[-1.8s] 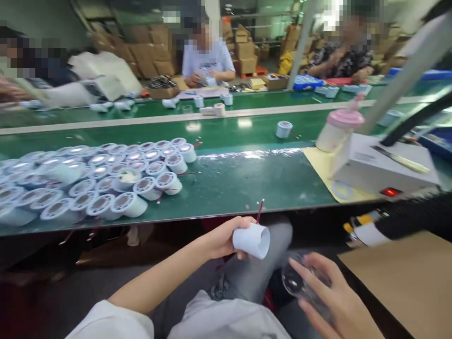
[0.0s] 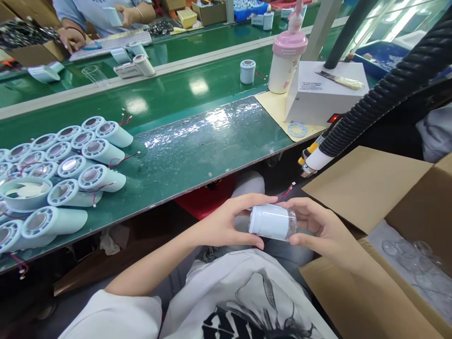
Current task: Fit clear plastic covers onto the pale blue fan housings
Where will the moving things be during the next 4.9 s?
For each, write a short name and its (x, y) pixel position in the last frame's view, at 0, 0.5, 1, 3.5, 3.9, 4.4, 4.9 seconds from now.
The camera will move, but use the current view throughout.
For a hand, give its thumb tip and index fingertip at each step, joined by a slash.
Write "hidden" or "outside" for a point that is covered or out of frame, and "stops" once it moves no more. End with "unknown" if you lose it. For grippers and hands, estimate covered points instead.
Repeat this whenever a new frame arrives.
pale blue fan housing: (269, 222) (283, 192) (279, 183) (250, 215) (261, 229) (270, 226) (279, 225)
clear plastic cover: (285, 224) (296, 200) (294, 192) hidden hidden hidden hidden
clear plastic cover: hidden hidden hidden (407, 233) (285, 217) (282, 230) (296, 231)
left hand: (266, 253)/(279, 201) (288, 199)/(287, 175) (289, 187)/(285, 170) (268, 197)/(268, 208) (276, 239)/(275, 228) (273, 254)/(283, 212) (281, 256)/(291, 204)
right hand: (287, 236)/(281, 209) (304, 200)/(297, 191) (303, 187)/(294, 182) (415, 234)/(397, 224) (294, 234)/(278, 230) (293, 220)/(297, 235) (297, 248)/(295, 222)

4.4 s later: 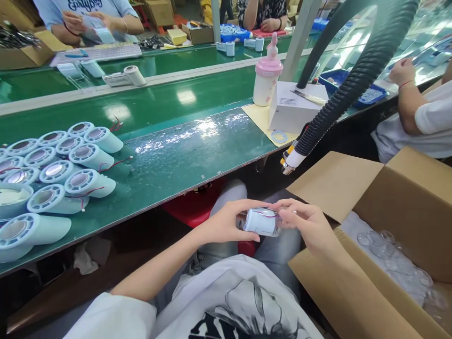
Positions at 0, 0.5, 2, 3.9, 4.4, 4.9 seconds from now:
pale blue fan housing: (260, 222) (269, 218) (270, 226) (208, 88) stops
pale blue fan housing: (90, 184) (90, 184) (90, 184) hidden (84, 196) (206, 198)
clear plastic cover: (270, 224) (283, 222) (283, 228) (206, 94) stops
left hand: (264, 243)/(270, 206) (270, 241)/(276, 198) (262, 252)/(281, 208) (196, 89)/(187, 87) (99, 199)/(86, 189) (204, 175)/(217, 192)
right hand: (279, 210)/(283, 225) (283, 234)/(280, 212) (280, 207)/(275, 240) unknown

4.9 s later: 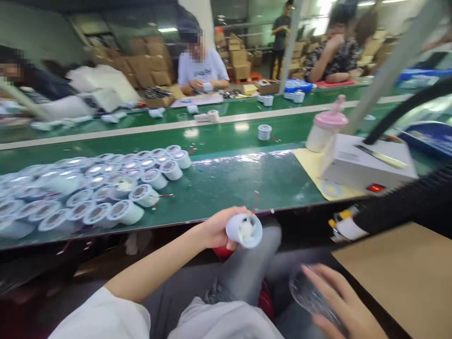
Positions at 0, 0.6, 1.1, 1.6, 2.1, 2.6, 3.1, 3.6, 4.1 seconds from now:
pale blue fan housing: (244, 230) (299, 262) (303, 266) (311, 261) (320, 237) (308, 279) (308, 286) (309, 290) (306, 292)
clear plastic cover: (311, 295) (309, 277) (315, 279) (325, 277) (325, 250) (318, 295) (321, 301) (323, 306) (320, 306)
left hand: (248, 208)/(255, 227) (308, 294)/(311, 254) (304, 287)/(311, 249) (307, 284)/(314, 237) (322, 247)/(321, 223) (297, 309)/(319, 262) (294, 318)/(323, 269) (291, 322)/(324, 271) (287, 322)/(324, 275)
right hand: (301, 296)/(293, 271) (319, 272)/(316, 285) (314, 299)/(313, 269) (320, 290)/(328, 267) (325, 258)/(335, 245) (316, 316)/(321, 282) (326, 314)/(324, 278) (336, 316)/(324, 281) (333, 281)/(319, 296)

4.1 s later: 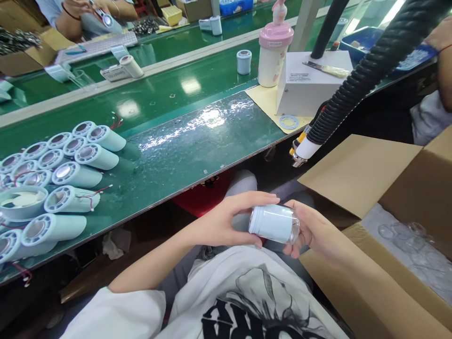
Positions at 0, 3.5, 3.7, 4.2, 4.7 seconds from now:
pale blue fan housing: (271, 223) (197, 72) stops
pale blue fan housing: (96, 156) (203, 203) (244, 216) (262, 209) (265, 210)
clear plastic cover: (286, 226) (198, 76) stops
clear plastic cover: hidden (278, 217) (270, 197) (274, 211) (280, 214)
left hand: (260, 253)/(282, 204) (202, 181)/(214, 188) (258, 205)/(258, 208) (267, 235)/(273, 198) (267, 234)/(272, 190)
right hand: (291, 205)/(283, 221) (270, 226)/(261, 207) (269, 208)/(256, 195) (279, 204)/(289, 217) (281, 229)/(277, 206)

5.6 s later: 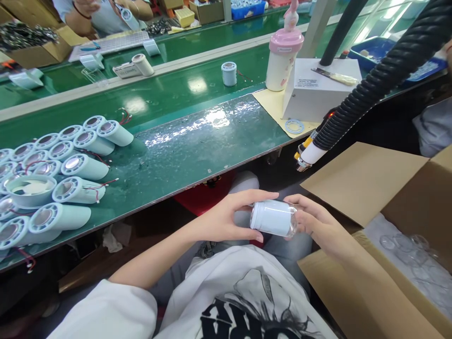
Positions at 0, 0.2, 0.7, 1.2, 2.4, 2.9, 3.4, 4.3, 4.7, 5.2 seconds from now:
pale blue fan housing: (271, 218) (271, 218) (270, 219) (272, 217) hidden (218, 70) stops
pale blue fan housing: (115, 133) (115, 133) (115, 133) (115, 133) hidden (104, 141) (183, 179) (267, 202) (268, 209) (270, 212)
clear plastic cover: (285, 220) (286, 221) (285, 222) (284, 220) hidden (218, 74) stops
left hand: (265, 247)/(279, 196) (263, 247)/(280, 198) (264, 249)/(282, 202) (270, 237)/(275, 194) unknown
right hand: (291, 211)/(283, 207) (291, 202)/(281, 211) (283, 197)/(279, 236) (281, 235)/(279, 210) unknown

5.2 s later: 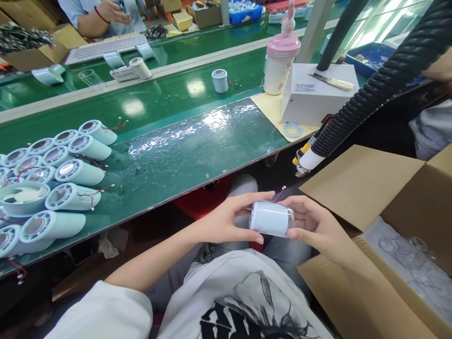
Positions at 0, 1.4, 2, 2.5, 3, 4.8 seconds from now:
pale blue fan housing: (270, 218) (283, 222) (281, 229) (278, 229) (276, 229) (207, 85)
clear plastic cover: (284, 221) (295, 231) (294, 233) (293, 233) (291, 233) (208, 90)
left hand: (264, 247)/(276, 194) (270, 253)/(296, 204) (268, 257)/(294, 210) (265, 258)/(291, 212) (270, 259)/(290, 212) (200, 79)/(197, 81)
right hand: (284, 232)/(280, 208) (292, 248)/(298, 219) (304, 236)/(292, 217) (301, 212)/(288, 228) (290, 208)/(275, 242) unknown

